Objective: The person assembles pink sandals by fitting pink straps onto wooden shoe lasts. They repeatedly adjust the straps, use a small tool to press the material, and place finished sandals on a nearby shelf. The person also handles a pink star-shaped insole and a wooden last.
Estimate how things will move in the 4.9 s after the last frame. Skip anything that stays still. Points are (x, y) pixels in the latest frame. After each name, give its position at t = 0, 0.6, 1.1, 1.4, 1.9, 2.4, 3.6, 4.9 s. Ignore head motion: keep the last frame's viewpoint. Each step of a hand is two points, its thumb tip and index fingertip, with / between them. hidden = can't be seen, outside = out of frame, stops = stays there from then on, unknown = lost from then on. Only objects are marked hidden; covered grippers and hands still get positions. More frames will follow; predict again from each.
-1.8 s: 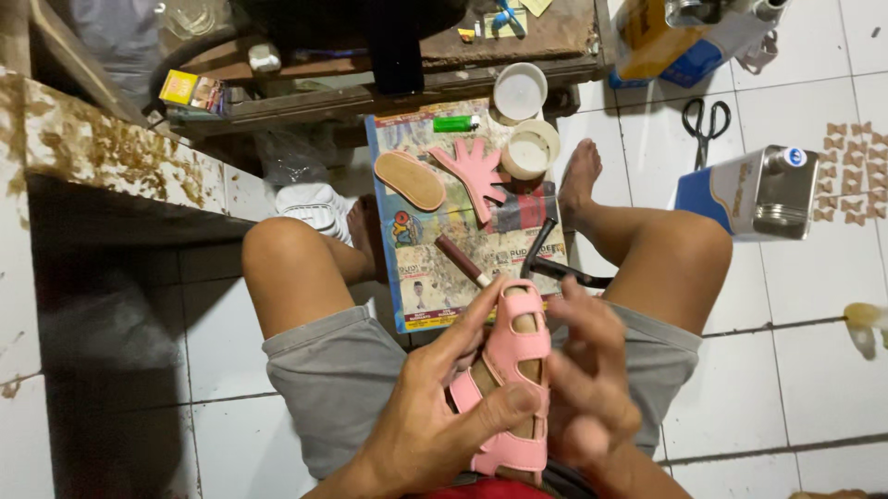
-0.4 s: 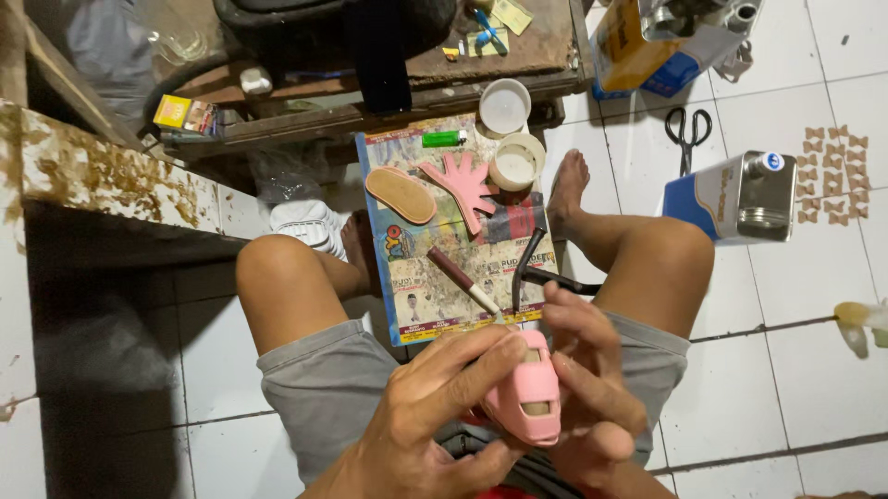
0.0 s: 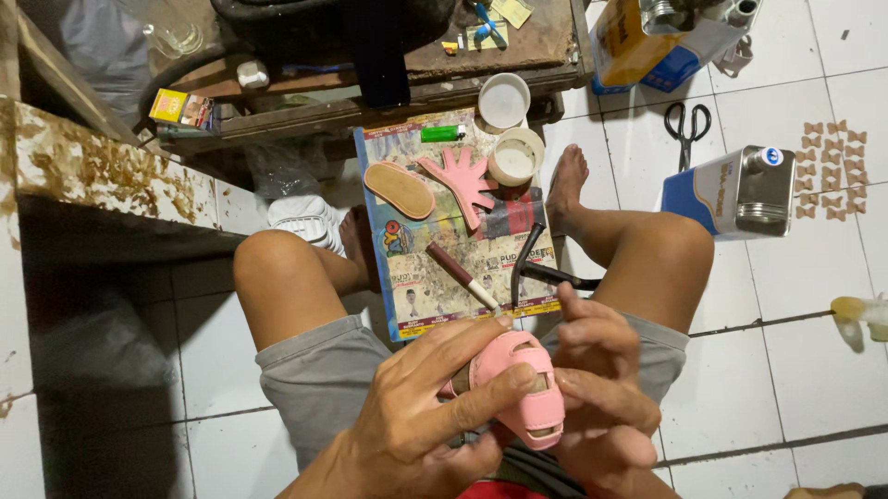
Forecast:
pink sandal on a wooden last: (513, 388) (407, 308) (423, 329) (448, 288) (475, 310) (456, 318) (477, 399) (491, 382)
left hand: (483, 418)/(531, 368) (370, 308)/(406, 272) (370, 289)/(438, 287) (395, 240)/(460, 235) (441, 256)/(498, 273) (417, 267)/(473, 267) (501, 431)/(464, 306) (468, 404)/(490, 356)
right hand: (634, 454)/(553, 377) (567, 265)/(539, 255) (509, 190)/(517, 162) (587, 197)/(548, 209) (474, 410)/(479, 309) (486, 442)/(457, 333) (563, 436)/(512, 349) (627, 450)/(536, 367)

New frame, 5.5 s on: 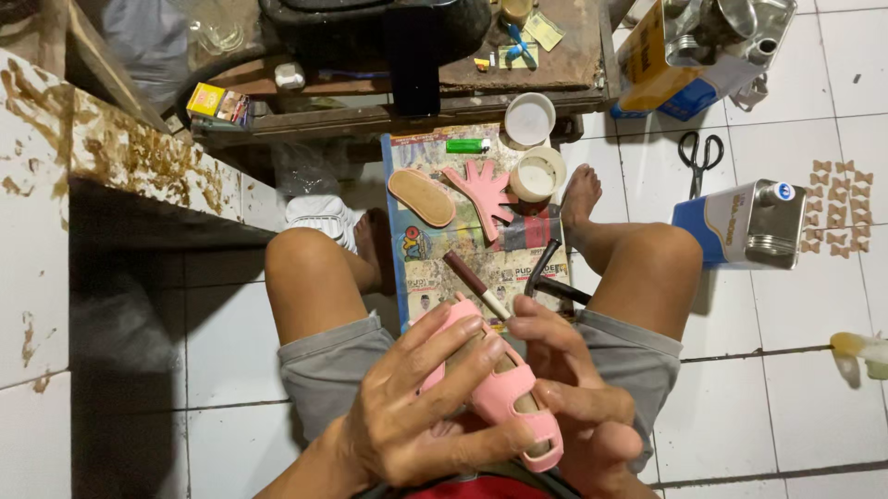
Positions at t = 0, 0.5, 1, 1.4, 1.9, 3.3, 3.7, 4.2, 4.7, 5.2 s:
pink sandal on a wooden last: (493, 384) (471, 362) (428, 317) (388, 327) (285, 381) hidden outside stops
left hand: (513, 424)/(532, 425) (411, 293)/(477, 287) (364, 276)/(424, 259) (288, 311)/(358, 268) (144, 483)/(184, 414) unknown
right hand: (651, 443)/(538, 393) (539, 365)/(496, 328) (498, 463)/(445, 378) (449, 495)/(412, 400) (349, 480)/(329, 330) outside outside (334, 284)/(312, 207) (500, 288)/(516, 250) (454, 287)/(460, 246)

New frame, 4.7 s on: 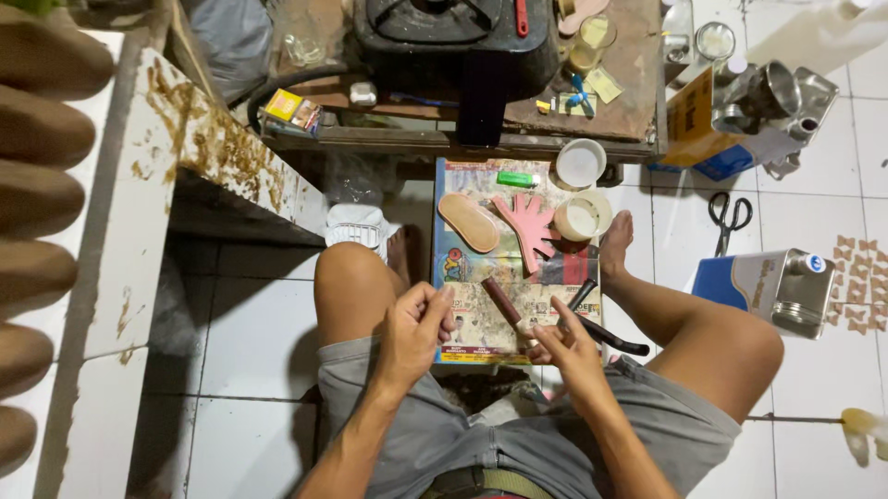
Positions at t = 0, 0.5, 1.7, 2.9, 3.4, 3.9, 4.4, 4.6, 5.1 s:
left hand: (448, 293)/(446, 316) (400, 274)/(401, 310) (372, 172)/(380, 171) (367, 209)/(332, 174) (335, 286)/(182, 218) outside outside outside outside
right hand: (532, 319)/(548, 284) (487, 312)/(494, 273) (311, 206)/(316, 190) (433, 289)/(421, 250) (391, 347)/(373, 322) (397, 336)/(383, 319) (357, 297)/(345, 291) (308, 309)/(294, 306) (107, 360)/(120, 360)

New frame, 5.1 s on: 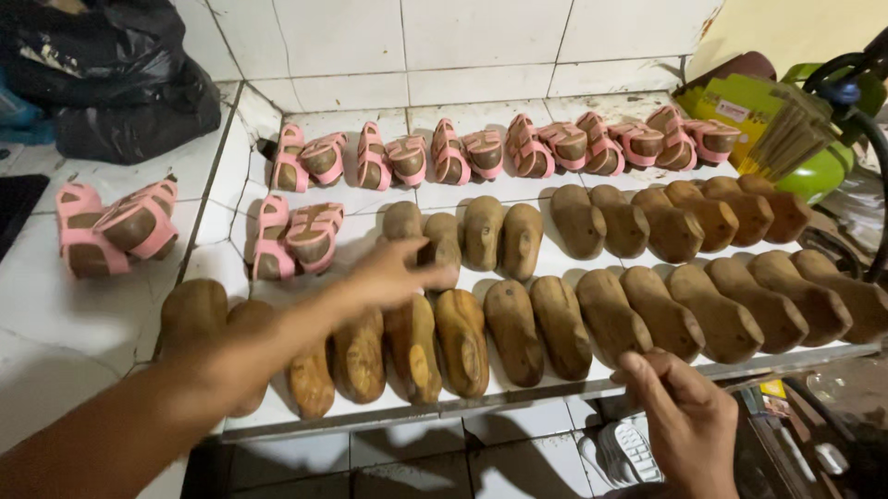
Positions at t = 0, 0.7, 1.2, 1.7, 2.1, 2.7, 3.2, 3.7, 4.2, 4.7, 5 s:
wooden shoe last: (441, 248) (650, 358) outside outside outside outside outside outside outside outside outside
wooden shoe last: (402, 229) (661, 336) outside outside outside stops
left hand: (459, 266)/(427, 222) (567, 416)/(568, 379) outside outside outside outside outside outside outside outside outside
right hand: (631, 364)/(623, 366) outside outside outside outside outside outside outside outside outside outside

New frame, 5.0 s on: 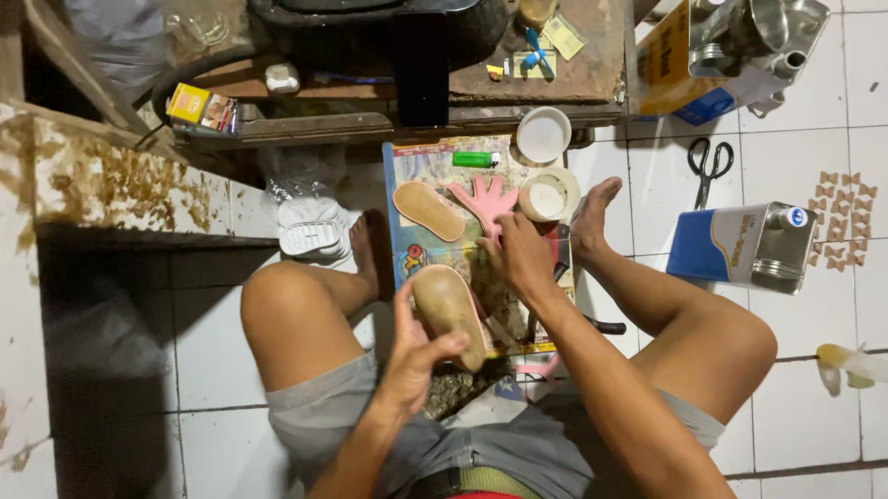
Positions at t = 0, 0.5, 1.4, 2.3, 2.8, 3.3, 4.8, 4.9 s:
wooden shoe last: (448, 316) (477, 248) (460, 237) (495, 271) (500, 295) (508, 321) (462, 364) (470, 396)
tan insole with pink edge: (452, 298) (489, 236) (477, 231) (490, 242) (500, 252) (497, 278) (425, 335) hidden
pink star-shaped strap piece: (487, 204) (488, 201) (528, 214) (646, 249) (580, 296) (582, 316) (512, 343) (459, 351)
left hand: (461, 342)/(426, 274) (492, 257)/(459, 212) (465, 240)/(437, 203) (516, 277)/(492, 218) (532, 373)/(460, 244) (535, 411)/(465, 269) (485, 405)/(441, 294) (493, 430)/(451, 308)
right hand: (478, 232)/(495, 217) (483, 218)/(491, 210) (537, 235)/(538, 222) (653, 274)/(659, 255) (518, 348)/(554, 312) (532, 358)/(559, 329) (539, 348)/(528, 327) (514, 373)/(500, 352)

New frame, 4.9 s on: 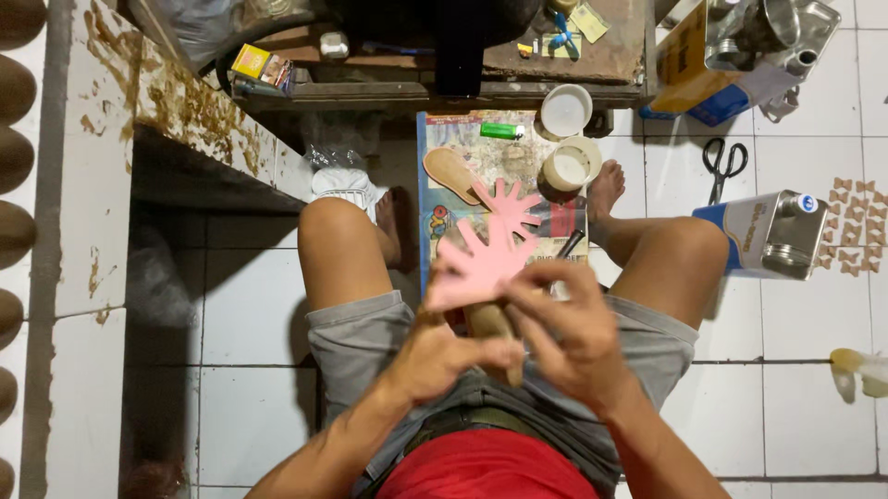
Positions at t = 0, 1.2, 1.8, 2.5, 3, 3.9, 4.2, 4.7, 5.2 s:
wooden shoe last: (490, 322) (482, 479) outside outside outside outside outside outside outside
tan insole with pink edge: hidden hidden hidden hidden hidden (449, 436) (431, 440) (403, 456) (404, 480)
pink star-shaped strap piece: (486, 266) (481, 444) (488, 460) (483, 453) (486, 452) (437, 483) (420, 484) (403, 498) outside
left hand: (511, 349)/(476, 246) outside/(496, 402) outside/(477, 421) (472, 483)/(469, 428) (476, 493)/(472, 431) outside/(423, 434) outside/(401, 432) outside/(372, 439) outside/(367, 460)
right hand: (532, 308)/(520, 283) (490, 463)/(468, 426) (492, 483)/(474, 444) (494, 480)/(472, 443) (498, 487)/(479, 445) (490, 493)/(483, 484) (486, 487)/(484, 494) (468, 494)/outside outside/(380, 407)

